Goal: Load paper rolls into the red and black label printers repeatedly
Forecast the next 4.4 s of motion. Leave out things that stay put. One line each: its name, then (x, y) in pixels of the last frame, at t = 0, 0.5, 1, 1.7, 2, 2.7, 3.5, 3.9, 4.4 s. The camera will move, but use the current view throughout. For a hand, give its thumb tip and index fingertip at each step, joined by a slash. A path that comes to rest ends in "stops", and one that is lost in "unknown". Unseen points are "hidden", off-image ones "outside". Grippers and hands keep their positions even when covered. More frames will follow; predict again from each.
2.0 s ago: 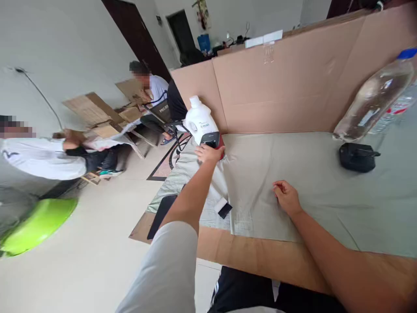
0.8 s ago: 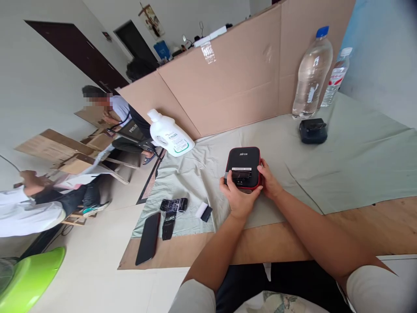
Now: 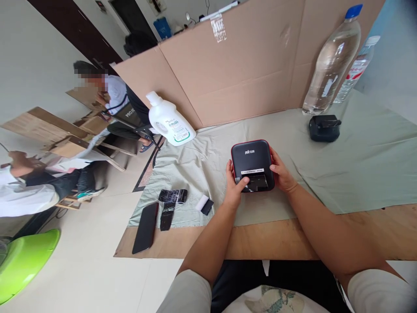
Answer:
black paper roll: hidden hidden (252, 164) (254, 171) (255, 171) (190, 193) (189, 188) stops
black paper roll with white core: (167, 204) (167, 204) (167, 204) (167, 204) (167, 204) hidden (167, 213) (195, 205) (267, 206)
left hand: (246, 177)/(232, 160) (246, 179)/(234, 159) (243, 178)/(236, 157) (253, 166)/(257, 161) (252, 167)/(256, 161) (189, 186)/(190, 178) (170, 211)/(170, 201) (196, 214)/(201, 203) (263, 208)/(262, 206)
right hand: (270, 164)/(264, 145) (259, 183)/(265, 144) stops

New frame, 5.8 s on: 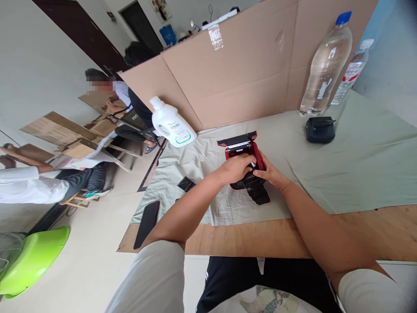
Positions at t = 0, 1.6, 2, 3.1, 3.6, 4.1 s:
red and black label printer: (244, 159) hidden (245, 164) (247, 164) (213, 147) (192, 146)

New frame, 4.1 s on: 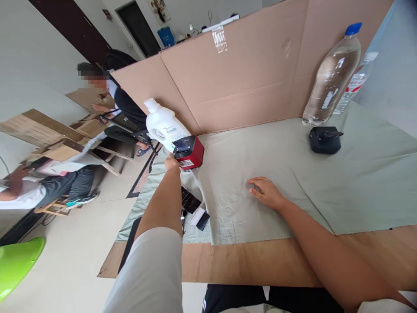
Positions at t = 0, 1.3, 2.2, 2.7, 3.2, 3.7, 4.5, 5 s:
small black label printer: (324, 140) (302, 145) (251, 188) (251, 189) (259, 193) (256, 193) (257, 194) (257, 196)
black marbled paper roll: hidden hidden hidden hidden (259, 196) (258, 195) (239, 195) (179, 227)
left hand: (170, 151)/(174, 152) (251, 187)/(251, 185) (241, 180)/(245, 171) (241, 180)/(245, 173) (250, 187)/(250, 179) (255, 193)/(258, 188) (243, 194)/(239, 188) (186, 223)/(183, 219)
right hand: (249, 189)/(244, 183) (297, 150)/(311, 136) (254, 186)/(261, 165) (254, 189)/(261, 165) (266, 174)/(263, 177) (262, 177)/(261, 172) stops

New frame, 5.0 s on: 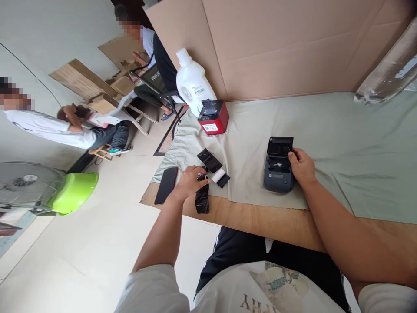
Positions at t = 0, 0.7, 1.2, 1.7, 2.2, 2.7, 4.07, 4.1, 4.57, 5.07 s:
small black label printer: (279, 168) (277, 167) (277, 171) (277, 168) (281, 168) (278, 173) (353, 125) (362, 123) (384, 120) (384, 120)
white paper roll with black end: (220, 177) (252, 172) (279, 162) (282, 167) (280, 163) hidden hidden hidden hidden hidden
left hand: (208, 178)/(205, 174) (252, 173)/(251, 163) (275, 162)/(275, 153) (283, 168)/(289, 165) (278, 168)/(279, 159) (281, 194)/(272, 154) (273, 171)/(271, 169) (274, 171)/(271, 169) (274, 175)/(273, 172) (223, 117)/(204, 111)
right hand: (289, 152)/(287, 149) (288, 152)/(285, 150) (287, 152)/(285, 149) (287, 153)/(285, 149) (299, 145)/(286, 145) (275, 162)/(279, 155) (358, 110)/(355, 117) (368, 108)/(364, 114) (327, 123)/(335, 115) (266, 162)/(267, 152)

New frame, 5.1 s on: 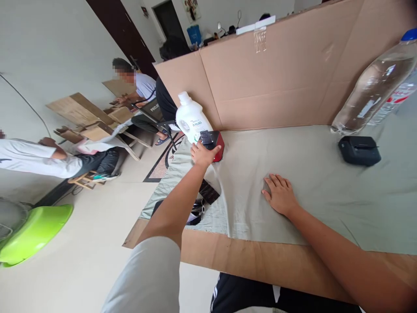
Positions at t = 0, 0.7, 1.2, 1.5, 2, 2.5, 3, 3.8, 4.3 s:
red and black label printer: (212, 145) (242, 150) (278, 176) (277, 177) (275, 178) (275, 175) (278, 177) (278, 181) (281, 177)
black paper roll with white core: hidden hidden hidden hidden hidden (282, 175) (282, 175) (285, 186) (242, 186)
left hand: (221, 148)/(202, 142) (246, 156)/(230, 144) (296, 201)/(269, 178) (284, 195)/(262, 173) (266, 181)/(260, 166) (265, 183)/(259, 165) (267, 188)/(261, 165) (284, 190)/(288, 180) (247, 190)/(240, 182)
right hand: (264, 190)/(264, 179) (272, 180)/(271, 173) (298, 170)/(286, 162) (297, 172)/(290, 160) (284, 184)/(283, 181) (287, 184)/(300, 157) (299, 179)/(294, 168) (292, 183)/(294, 159) (294, 178)/(295, 160)

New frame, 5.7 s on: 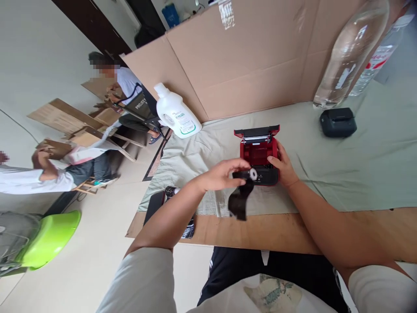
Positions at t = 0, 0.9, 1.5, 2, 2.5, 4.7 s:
black paper roll: (244, 177) (258, 162) (260, 161) hidden hidden hidden
left hand: (245, 184)/(251, 173) (259, 162)/(261, 156) (259, 171)/(258, 156) (249, 172)/(251, 156) (250, 168)/(251, 156) unknown
right hand: (268, 156)/(271, 138) (268, 157)/(269, 139) (267, 158)/(270, 139) (276, 152)/(269, 140) (272, 152)/(269, 141) (251, 173)/(247, 167)

